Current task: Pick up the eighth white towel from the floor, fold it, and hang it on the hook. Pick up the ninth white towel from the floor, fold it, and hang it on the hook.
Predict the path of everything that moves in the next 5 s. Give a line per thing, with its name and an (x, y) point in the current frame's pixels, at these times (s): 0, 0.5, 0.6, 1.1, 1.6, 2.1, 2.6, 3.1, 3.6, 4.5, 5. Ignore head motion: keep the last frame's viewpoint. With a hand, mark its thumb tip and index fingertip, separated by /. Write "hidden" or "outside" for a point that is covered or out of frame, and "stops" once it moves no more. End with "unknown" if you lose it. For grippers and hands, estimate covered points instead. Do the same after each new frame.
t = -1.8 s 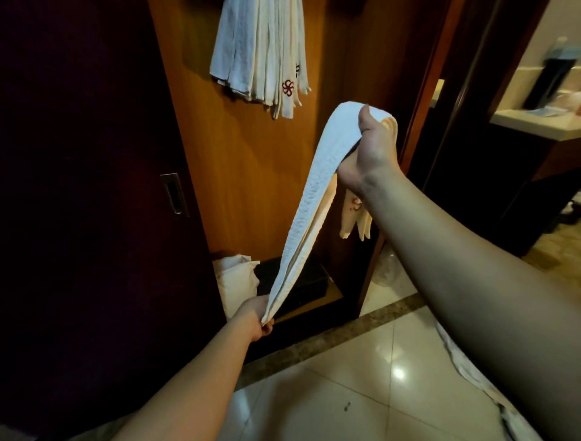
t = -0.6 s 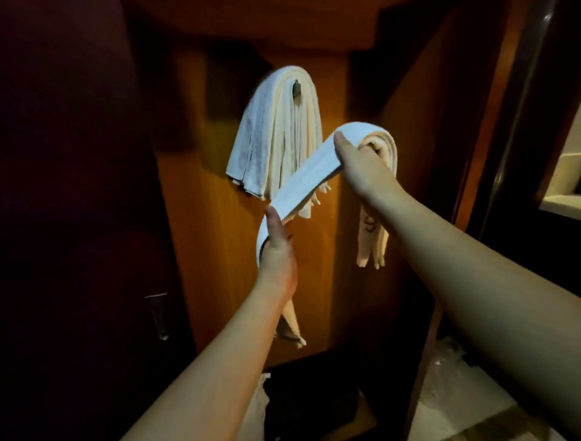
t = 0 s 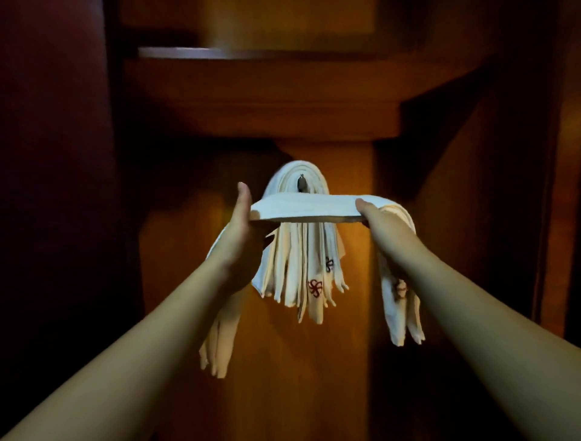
white towel with flower emblem: (304, 206) (298, 154) (297, 152) (296, 154) (295, 159) (293, 158) (294, 157) (291, 161) (291, 158) hidden hidden
left hand: (248, 185)/(288, 206) (241, 137)/(272, 159) (244, 139)/(272, 159) (248, 140)/(265, 152) (249, 153)/(269, 164) (261, 209)/(263, 213) (251, 227)/(247, 223) (256, 243)/(259, 243) (245, 279)/(250, 268) outside outside
right hand: (358, 198)/(354, 212) (337, 142)/(337, 156) (335, 139)/(336, 150) (337, 127)/(325, 145) (333, 141)/(316, 151) (329, 195)/(327, 194) (341, 218)/(346, 220) (331, 240)/(331, 236) (354, 249)/(345, 260) outside unknown

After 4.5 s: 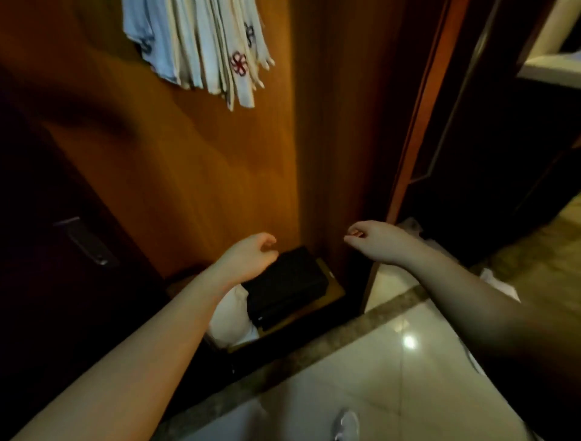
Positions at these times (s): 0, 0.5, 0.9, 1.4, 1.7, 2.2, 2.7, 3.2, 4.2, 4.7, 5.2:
white towel with flower emblem: hidden (506, 335) (506, 335) (506, 335) (506, 335) (506, 335) (513, 338) (517, 332) (564, 294) outside outside
left hand: (277, 251)/(276, 237) (381, 333)/(379, 318) (478, 326)/(470, 319) (542, 290)/(537, 291) (544, 272)/(539, 275) (510, 299)/(506, 300) (499, 330)/(494, 326) (515, 332)/(514, 329) (567, 268)/(570, 267) outside outside
right hand: (343, 235)/(347, 231) (458, 374)/(461, 365) (573, 400)/(570, 399) outside outside (560, 345)/(558, 351) (528, 345)/(527, 347) (533, 339)/(531, 337) outside outside outside

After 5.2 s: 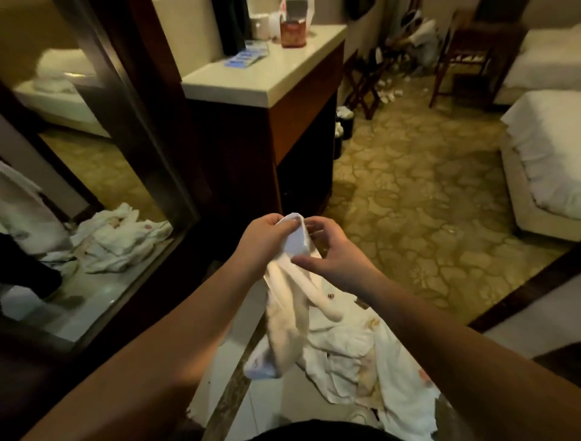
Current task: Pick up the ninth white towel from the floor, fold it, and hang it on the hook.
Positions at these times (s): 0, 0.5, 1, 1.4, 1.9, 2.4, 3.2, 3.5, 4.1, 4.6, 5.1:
white towel with flower emblem: (286, 309) (230, 369) outside hidden hidden hidden hidden hidden hidden hidden hidden
left hand: (298, 218)/(295, 233) (180, 312)/(175, 328) unknown
right hand: (292, 257)/(303, 223) (217, 281)/(200, 305) unknown

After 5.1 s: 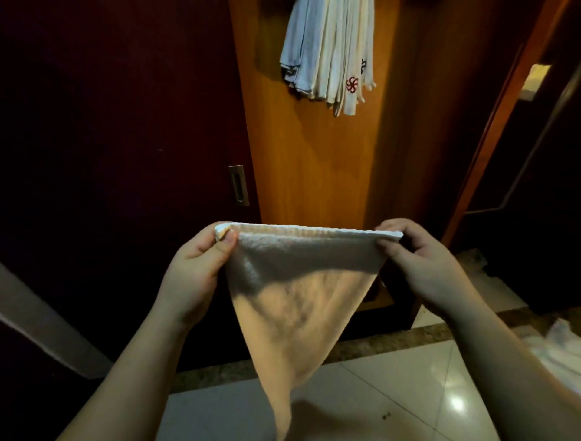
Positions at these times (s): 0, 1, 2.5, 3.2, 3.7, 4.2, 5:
white towel with flower emblem: (295, 341) (305, 362) (314, 315) (333, 368) (339, 356) (297, 342) (334, 312)
left hand: (235, 231)/(255, 229) (245, 234)/(265, 229) (341, 287)/(337, 252) (307, 254)/(310, 226) (309, 267)/(297, 269) (282, 226)/(281, 189) (329, 218)/(340, 223)
right hand: (377, 234)/(370, 234) (385, 233)/(358, 238) (324, 267)/(321, 238) (341, 227)/(321, 233) (351, 237)/(329, 253) (343, 211)/(313, 220) (371, 154)/(351, 169)

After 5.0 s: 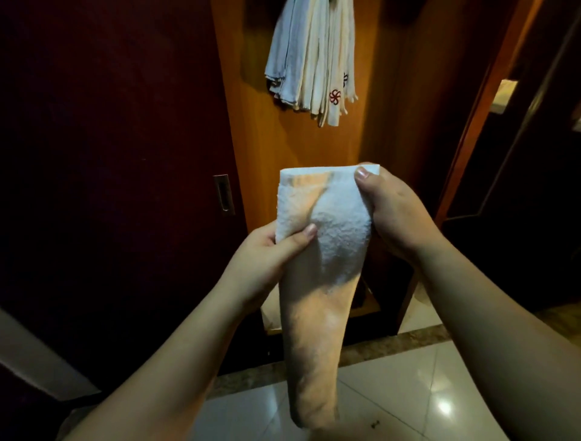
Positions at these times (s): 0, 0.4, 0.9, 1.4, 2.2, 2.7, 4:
white towel with flower emblem: (318, 323) (306, 299) (318, 307) (305, 259) (301, 246) (307, 263) (350, 174)
left hand: (312, 230)/(323, 233) (289, 221)/(284, 250) (316, 273)/(319, 250) (297, 212)/(304, 218) (294, 188)/(290, 198) (299, 187)/(304, 197) (289, 304)/(301, 291)
right hand: (351, 166)/(333, 181) (336, 156)/(326, 176) (333, 129)/(316, 149) (349, 275)/(316, 288) (332, 275)/(331, 276) (314, 296)/(299, 298) (388, 82)/(370, 100)

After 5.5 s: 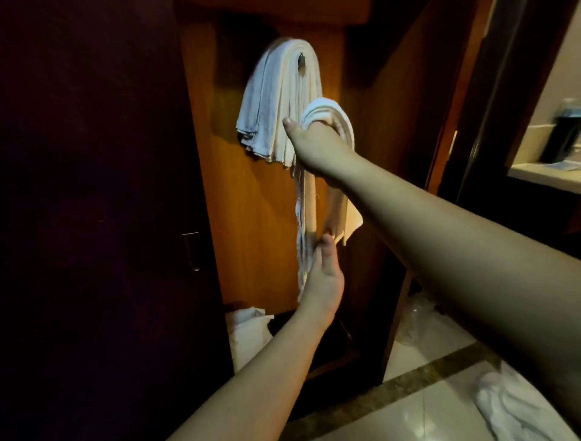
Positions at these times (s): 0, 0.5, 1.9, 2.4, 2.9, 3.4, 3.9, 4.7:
white towel with flower emblem: (309, 136) (333, 146) (287, 27) (283, 28) (282, 37) stops
left hand: (329, 231)/(327, 228) (322, 163)/(329, 178) outside/(275, 31) (252, 3)/(274, 26) (250, 31)/(259, 50) (247, 89)/(243, 72) (245, 107)/(249, 103) (253, 136)/(255, 129)
right hand: (288, 115)/(302, 154) (347, 97)/(343, 124) (333, 5)/(317, 23) (320, 6)/(305, 27) (313, 29)/(297, 47) (318, 76)/(326, 65) (320, 104)/(317, 105) (336, 111)/(326, 119)

